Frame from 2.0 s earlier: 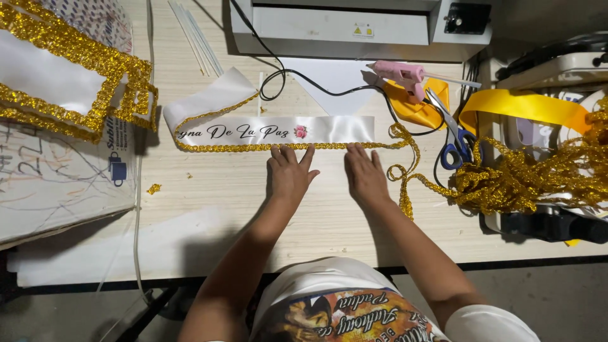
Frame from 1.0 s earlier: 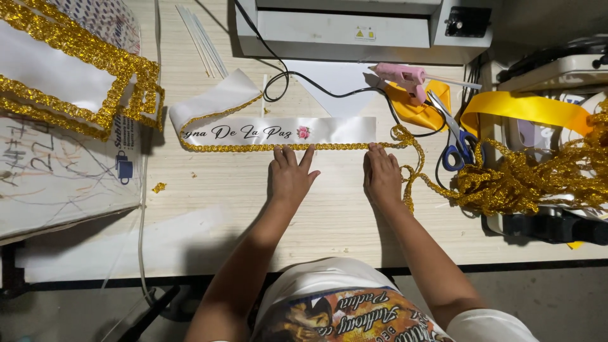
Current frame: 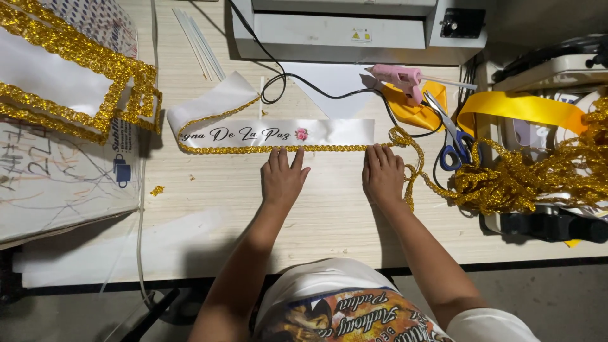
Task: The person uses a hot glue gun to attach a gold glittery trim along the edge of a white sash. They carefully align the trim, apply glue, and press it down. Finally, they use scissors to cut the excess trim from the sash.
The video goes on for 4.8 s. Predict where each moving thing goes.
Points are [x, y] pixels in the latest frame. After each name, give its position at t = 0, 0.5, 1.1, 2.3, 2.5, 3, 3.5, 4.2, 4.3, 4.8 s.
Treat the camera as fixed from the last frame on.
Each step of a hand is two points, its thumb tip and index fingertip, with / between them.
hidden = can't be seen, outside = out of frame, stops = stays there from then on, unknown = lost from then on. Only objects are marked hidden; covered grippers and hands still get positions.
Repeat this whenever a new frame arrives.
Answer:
left hand: [309, 169]/[301, 147] [305, 165]/[300, 147] [305, 165]/[301, 148] [304, 165]/[301, 148] [304, 165]/[301, 149] [304, 167]/[299, 148] [299, 165]/[294, 164] [310, 166]/[309, 163] stops
right hand: [368, 164]/[372, 146] [395, 152]/[394, 147] [311, 168]/[313, 164] [365, 167]/[367, 152] [366, 166]/[370, 150] [361, 163]/[368, 146] [363, 161]/[369, 144] [329, 162]/[329, 150] [318, 167]/[318, 153] [347, 165]/[349, 148]

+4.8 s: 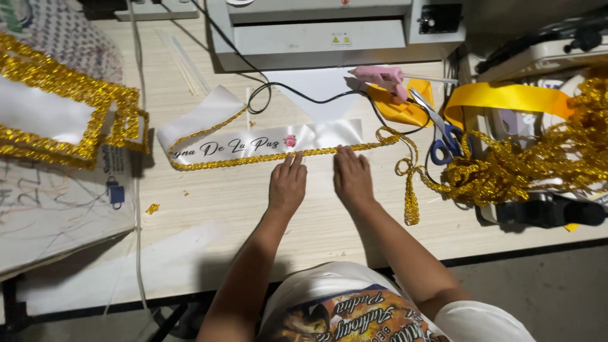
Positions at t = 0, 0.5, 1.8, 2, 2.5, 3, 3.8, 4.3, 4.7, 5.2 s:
blue-handled scissors: [441, 128] [441, 128] [441, 128] [442, 124] [453, 134] [444, 171] [429, 173] [473, 167] [390, 196] [370, 186]
left hand: [304, 170]/[302, 169] [299, 162]/[296, 159] [350, 146]/[348, 150] [350, 145]/[349, 149] [349, 144]/[349, 149] [352, 147]/[349, 148] [351, 146]/[349, 148] [351, 147]/[348, 148] [351, 147]/[347, 150] [348, 143]/[344, 145]
right hand: [337, 167]/[338, 150] [361, 151]/[371, 138] [401, 140]/[402, 136] [450, 143]/[455, 136] [450, 152]/[462, 140] [432, 188]/[434, 169] [422, 194]/[414, 189] [456, 186]/[450, 182] [392, 220]/[381, 214] [377, 206]/[362, 204]

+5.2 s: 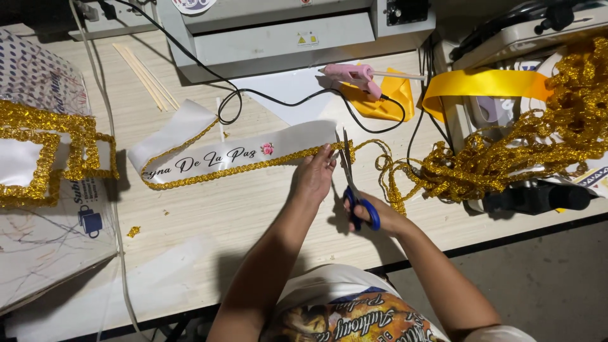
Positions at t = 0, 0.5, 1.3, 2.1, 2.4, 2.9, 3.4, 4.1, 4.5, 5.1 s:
blue-handled scissors: [351, 188] [343, 182] [342, 181] [342, 180] [341, 180] [343, 179] [341, 176] [338, 175] [371, 162] [421, 131]
left hand: [326, 146]/[323, 149] [329, 144]/[331, 139] [329, 143]/[346, 143] [331, 147]/[340, 149] [330, 147]/[339, 152] [334, 148]/[343, 156] [336, 149]/[341, 160] [336, 149]/[338, 168] [335, 152]/[338, 149] [340, 159]/[345, 153]
right hand: [358, 209]/[346, 207] [348, 203]/[338, 200] [350, 205]/[337, 202] [350, 204]/[339, 202] [350, 205]/[340, 203] [352, 203]/[338, 201] [353, 202]/[337, 200] [344, 194]/[329, 194] [360, 179]/[360, 177] [417, 150]/[430, 144]

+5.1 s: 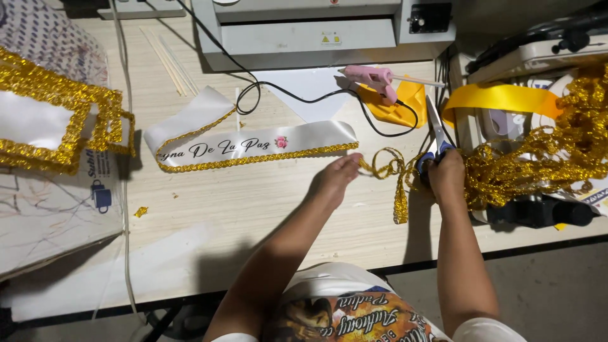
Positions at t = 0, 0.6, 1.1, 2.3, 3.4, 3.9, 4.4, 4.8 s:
white satin sash with lettering: [227, 147] [227, 149] [230, 149] [241, 141] [274, 138] [267, 135] [266, 141] [303, 141]
blue-handled scissors: [440, 141] [427, 152] stops
left hand: [355, 161]/[359, 155] [336, 168]/[334, 177] [291, 156]/[296, 155] [289, 151]/[287, 151] [201, 145]/[201, 145] [162, 123]/[171, 125] [259, 106]/[263, 106] [285, 142]/[287, 137]
right hand: [431, 160]/[445, 155] [349, 144]/[352, 145] [341, 152]/[343, 153] [359, 147]/[361, 143] [401, 153]/[402, 150] [405, 169]/[406, 173] [314, 157]/[310, 127] [351, 89]/[349, 83]

